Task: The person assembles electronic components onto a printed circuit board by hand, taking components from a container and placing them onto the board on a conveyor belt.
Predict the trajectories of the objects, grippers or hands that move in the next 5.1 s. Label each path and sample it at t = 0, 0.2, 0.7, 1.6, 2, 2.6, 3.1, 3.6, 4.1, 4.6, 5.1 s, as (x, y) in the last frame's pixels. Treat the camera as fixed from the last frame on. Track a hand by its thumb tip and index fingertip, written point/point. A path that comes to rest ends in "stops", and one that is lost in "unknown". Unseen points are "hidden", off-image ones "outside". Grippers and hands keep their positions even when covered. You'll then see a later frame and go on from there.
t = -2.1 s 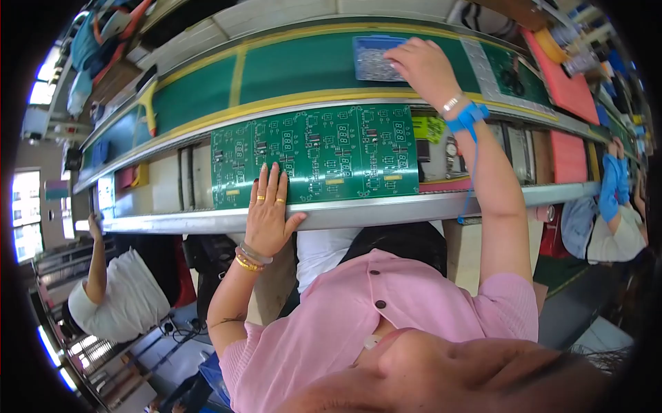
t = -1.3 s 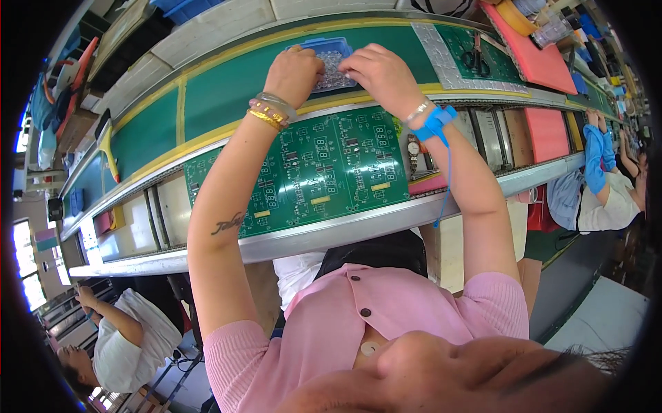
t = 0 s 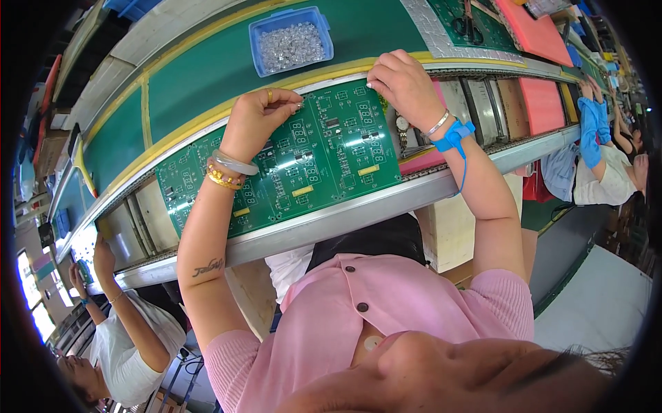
left hand: (295, 107)/(296, 99) (296, 107)/(297, 100) (292, 107)/(288, 102) (294, 106)/(297, 101) (293, 105)/(295, 100) (295, 90)/(302, 79) (292, 42)/(290, 37) (278, 101)/(281, 93) (275, 120)/(271, 113) (276, 120)/(273, 114) (278, 122)/(276, 116)
right hand: (373, 85)/(377, 82) (371, 88)/(374, 82) (320, 52)/(317, 47) (313, 50)/(312, 45) (345, 52)/(343, 46) (357, 93)/(358, 89) (347, 103)/(349, 98) (341, 107)/(344, 101) (308, 45)/(312, 47) (304, 53)/(308, 46) (348, 88)/(346, 82)

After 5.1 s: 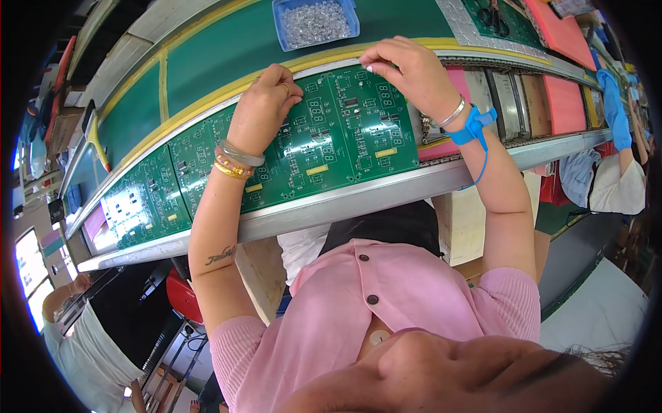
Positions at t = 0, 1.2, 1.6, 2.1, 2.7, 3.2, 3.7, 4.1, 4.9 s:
left hand: (298, 100)/(297, 94) (313, 30)/(313, 26) (315, 23)/(318, 18) (313, 104)/(318, 109) (265, 84)/(273, 78) (263, 83)/(269, 74) (267, 84)/(272, 75) (271, 85)/(276, 78) (301, 31)/(304, 28)
right hand: (371, 69)/(369, 63) (378, 83)/(381, 79) (377, 85)/(375, 79) (351, 92)/(348, 83) (310, 92)/(312, 87) (302, 98)/(299, 93) (302, 98)/(298, 95) (300, 100)/(300, 99) (326, 18)/(330, 20)

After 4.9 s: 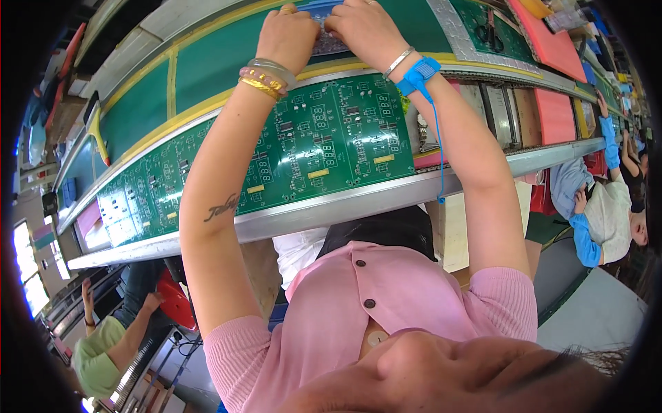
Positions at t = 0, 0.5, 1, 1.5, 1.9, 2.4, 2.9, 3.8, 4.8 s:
left hand: (310, 40)/(313, 37) (332, 38)/(327, 35) (321, 111)/(325, 103) (322, 113)/(322, 107) (321, 116)/(317, 110) (320, 120)/(316, 110) (327, 120)/(324, 110) (323, 30)/(326, 24) (319, 133)/(321, 124)
right hand: (335, 29)/(338, 31) (400, 102)/(398, 96) (400, 105)/(401, 102) (397, 106)/(403, 103) (358, 59)/(364, 53) (317, 35)/(323, 36) (360, 62)/(357, 53) (404, 119)/(404, 114) (325, 32)/(331, 37)

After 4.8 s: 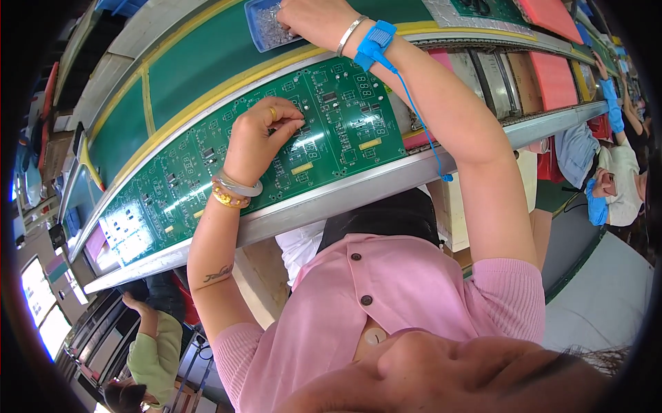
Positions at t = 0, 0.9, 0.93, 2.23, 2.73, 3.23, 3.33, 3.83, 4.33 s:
left hand: (299, 125)/(300, 116) (305, 120)/(310, 112) (306, 118)/(310, 110) (282, 127)/(282, 119) (286, 128)/(281, 120) (289, 130)/(286, 121) (288, 134)/(286, 124) (287, 25)/(287, 23) (278, 27)/(277, 29)
right hand: (292, 19)/(299, 24) (343, 79)/(343, 72) (348, 88)/(348, 81) (333, 69)/(334, 62) (293, 17)/(300, 21) (293, 16)/(297, 22) (303, 30)/(304, 32) (368, 99)/(365, 94) (363, 102)/(367, 98)

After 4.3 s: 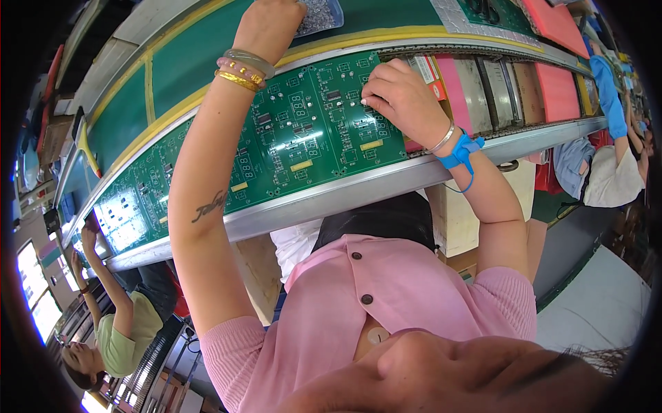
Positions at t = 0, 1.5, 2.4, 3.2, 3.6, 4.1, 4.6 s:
green circuit board panel: (326, 119) (326, 119) (326, 119) (394, 105) (464, 93) stops
green circuit board panel: (208, 160) (208, 160) (208, 160) (254, 138) (342, 115) stops
left hand: (286, 22)/(284, 24) (277, 129)/(276, 120) (280, 129)/(277, 121) (238, 180)/(201, 156) (283, 28)/(286, 20) (300, 20)/(301, 16) (298, 59)/(290, 61)
right hand: (367, 103)/(371, 98) (297, 13)/(304, 14) (335, 46)/(337, 41) (371, 80)/(363, 69) (398, 66)/(395, 61) (393, 56)/(395, 52) (417, 76)/(410, 65)

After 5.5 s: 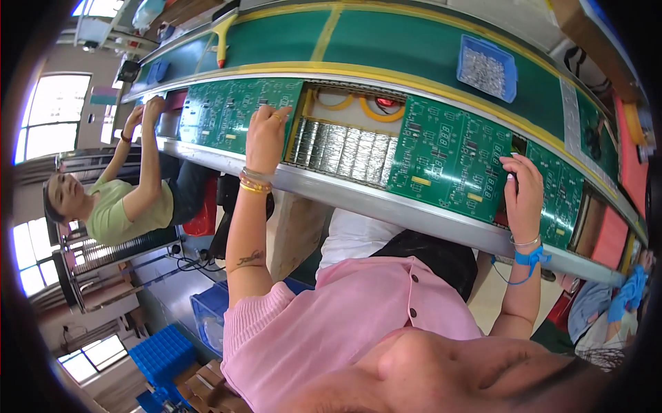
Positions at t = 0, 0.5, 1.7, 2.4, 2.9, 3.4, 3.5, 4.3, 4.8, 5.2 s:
left hand: (287, 119)/(294, 109) (277, 120)/(291, 102) (413, 130)/(413, 124) (447, 116)/(447, 109) (450, 108)/(452, 104) (419, 112)/(424, 106) (355, 104)/(360, 96) (273, 106)/(290, 100) (273, 104)/(290, 101) (389, 61)/(391, 58)
right hand: (513, 179)/(509, 168) (511, 175)/(507, 167) (482, 67)/(482, 71) (505, 120)/(506, 118) (516, 132)/(517, 128) (506, 142)/(508, 133) stops

